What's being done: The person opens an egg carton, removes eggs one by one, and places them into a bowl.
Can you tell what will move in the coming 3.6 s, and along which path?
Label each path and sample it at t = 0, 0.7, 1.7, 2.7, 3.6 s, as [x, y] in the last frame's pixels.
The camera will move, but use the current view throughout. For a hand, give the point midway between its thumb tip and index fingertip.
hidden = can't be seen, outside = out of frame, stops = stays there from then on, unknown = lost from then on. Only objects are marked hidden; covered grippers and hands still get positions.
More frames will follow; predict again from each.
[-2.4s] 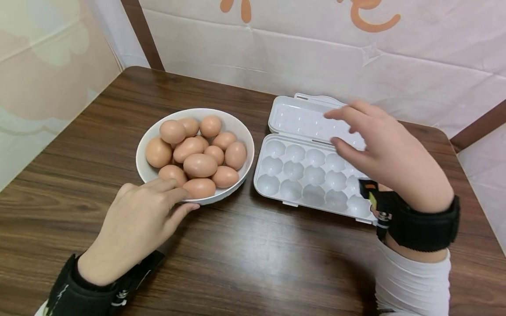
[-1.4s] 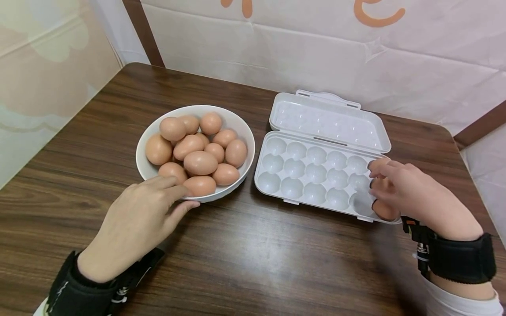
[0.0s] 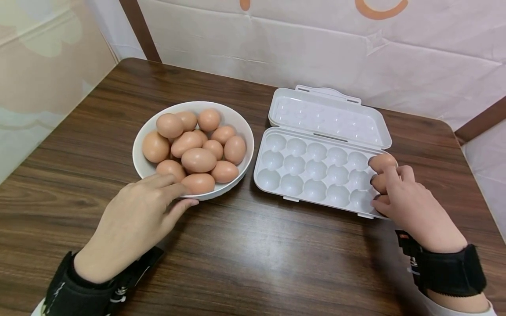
brown egg: [382, 203] [384, 203] [395, 190] [401, 167] [313, 135]
right hand: [369, 186] [375, 201] [380, 192] [376, 167] [292, 137]

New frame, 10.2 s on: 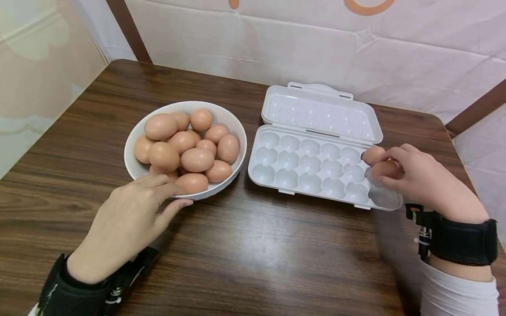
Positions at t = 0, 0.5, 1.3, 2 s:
brown egg: [386, 171] [380, 166] [345, 146] [265, 117]
right hand: [371, 173] [361, 169] [330, 149] [252, 121]

